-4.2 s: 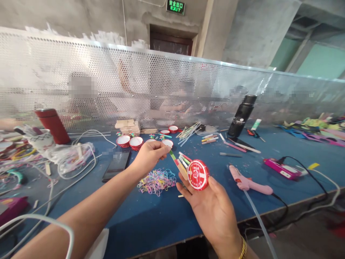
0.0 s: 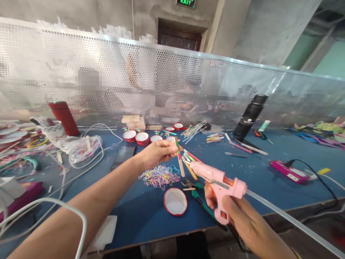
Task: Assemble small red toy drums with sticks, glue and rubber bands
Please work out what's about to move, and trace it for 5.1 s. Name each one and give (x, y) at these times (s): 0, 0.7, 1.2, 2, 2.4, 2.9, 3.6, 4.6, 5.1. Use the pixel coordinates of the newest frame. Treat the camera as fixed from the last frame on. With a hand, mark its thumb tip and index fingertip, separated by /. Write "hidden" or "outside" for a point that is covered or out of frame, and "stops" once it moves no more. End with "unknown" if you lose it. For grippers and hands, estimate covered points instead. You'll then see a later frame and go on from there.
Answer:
red toy drum head with white inside: (175, 202) (175, 202) (175, 202) (175, 202) (175, 202) (178, 209) (196, 174) (193, 175) (192, 174)
wooden stick with green and red bands: (180, 158) (179, 157) (179, 156) (179, 154) (177, 152) (176, 150) (184, 157) stops
pink hot glue gun: (221, 187) (219, 187) (218, 189) (244, 180) (248, 181) stops
left hand: (180, 149)/(177, 152) (179, 147)/(178, 150) (179, 147)/(177, 149) (179, 145)/(176, 147) (177, 144)/(175, 147) (175, 142)/(176, 143) (185, 150)/(184, 151) (187, 152)/(187, 153) (186, 152)/(185, 154)
right hand: (221, 195)/(206, 196) (221, 196)/(208, 197) (219, 197)/(207, 204) (247, 182)/(244, 177) (203, 209)/(206, 183) (177, 219)/(179, 191) (197, 184)/(201, 166) (188, 184)/(200, 164) (186, 182)/(199, 164)

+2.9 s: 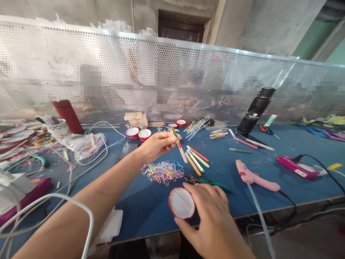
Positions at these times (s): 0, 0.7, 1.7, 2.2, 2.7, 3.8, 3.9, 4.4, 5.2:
red toy drum head with white inside: (182, 204) (200, 170) (197, 170) (196, 169) (197, 167) (195, 163) (194, 163) (191, 161) (189, 160)
wooden stick with green and red bands: (180, 145) (187, 152) (190, 152) (190, 152) (190, 149) (189, 147) (188, 147) (187, 144) (184, 145)
left hand: (178, 137)/(179, 139) (188, 145)/(188, 146) (190, 147)/(191, 148) (190, 147)/(189, 149) (192, 149)/(193, 149) (201, 158)/(194, 141) (199, 153)/(194, 142) (192, 141)/(194, 147) (187, 155)/(188, 142)
right hand: (181, 213)/(183, 186) (201, 179)/(205, 161) (192, 179)/(204, 160) (190, 177)/(203, 159) (191, 175)/(206, 157) (186, 166)/(201, 153) (184, 165)/(200, 154) (184, 165)/(198, 155) (182, 164)/(194, 153)

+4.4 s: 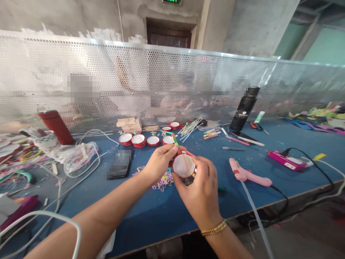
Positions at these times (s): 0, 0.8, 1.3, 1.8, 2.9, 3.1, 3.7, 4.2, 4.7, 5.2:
red toy drum head with white inside: (184, 165) (182, 165) (181, 163) (175, 164) (174, 166) (172, 165) (171, 165) (174, 168) stops
wooden stick with green and red bands: (178, 149) (176, 149) (175, 148) (173, 150) (171, 151) (168, 151) (167, 150) (169, 153) stops
left hand: (183, 145)/(186, 151) (180, 159)/(180, 146) (181, 156)/(179, 146) (179, 157)/(172, 142) (173, 161)/(168, 143) (172, 159)/(167, 142) (171, 160)/(164, 142) (172, 163)/(161, 143) stops
right hand: (177, 170)/(190, 159) (175, 169)/(187, 157) (172, 169)/(186, 154) (193, 161)/(193, 148) (168, 213)/(161, 208) (167, 212)/(162, 205) stops

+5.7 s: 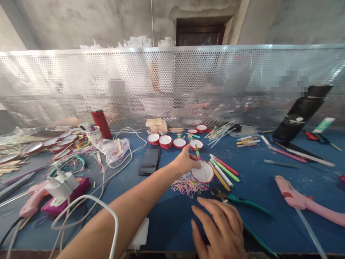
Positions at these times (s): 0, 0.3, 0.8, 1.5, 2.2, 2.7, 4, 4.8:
red toy drum head with white inside: (203, 172) (204, 172) (207, 174) (209, 171) (210, 171) (209, 171) (211, 171) (209, 173)
wooden stick with green and red bands: (198, 156) (200, 156) (204, 157) (206, 155) (208, 155) (207, 154) (211, 153) (209, 156)
left hand: (202, 167)/(192, 145) (204, 167)/(193, 145) (207, 166)/(197, 146) (194, 148)/(201, 153) (198, 151)/(202, 155) (198, 152)/(205, 160) (208, 159)/(209, 163) (208, 161)/(206, 164)
right hand: (197, 218)/(194, 209) (200, 195)/(213, 174) (200, 177)/(216, 159) (202, 175)/(220, 158) (204, 175)/(218, 161) (203, 175)/(218, 161) (203, 174)/(220, 159) (201, 175)/(215, 162)

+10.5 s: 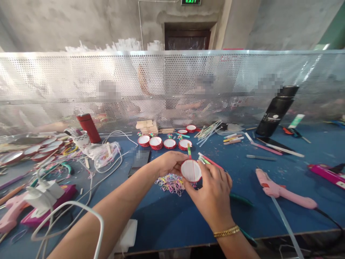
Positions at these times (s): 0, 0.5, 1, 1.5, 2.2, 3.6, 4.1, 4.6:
red toy drum head with white inside: (191, 171) (190, 173) (190, 173) (190, 173) (190, 173) (188, 173) (187, 174) (173, 156)
wooden stick with green and red bands: (190, 156) (189, 158) (189, 157) (188, 158) (189, 158) (187, 158) (188, 159) (176, 145)
left hand: (192, 157)/(190, 161) (194, 157)/(189, 163) (195, 157)/(190, 164) (194, 157)/(190, 165) (193, 157)/(189, 163) (191, 158)/(187, 163) (192, 161)/(187, 164) (177, 146)/(177, 149)
right hand: (185, 177)/(198, 161) (185, 177)/(196, 164) (185, 177)/(196, 164) (185, 177)/(196, 164) (185, 177)/(195, 165) (184, 177)/(195, 166) (182, 178)/(193, 168) (171, 160)/(180, 151)

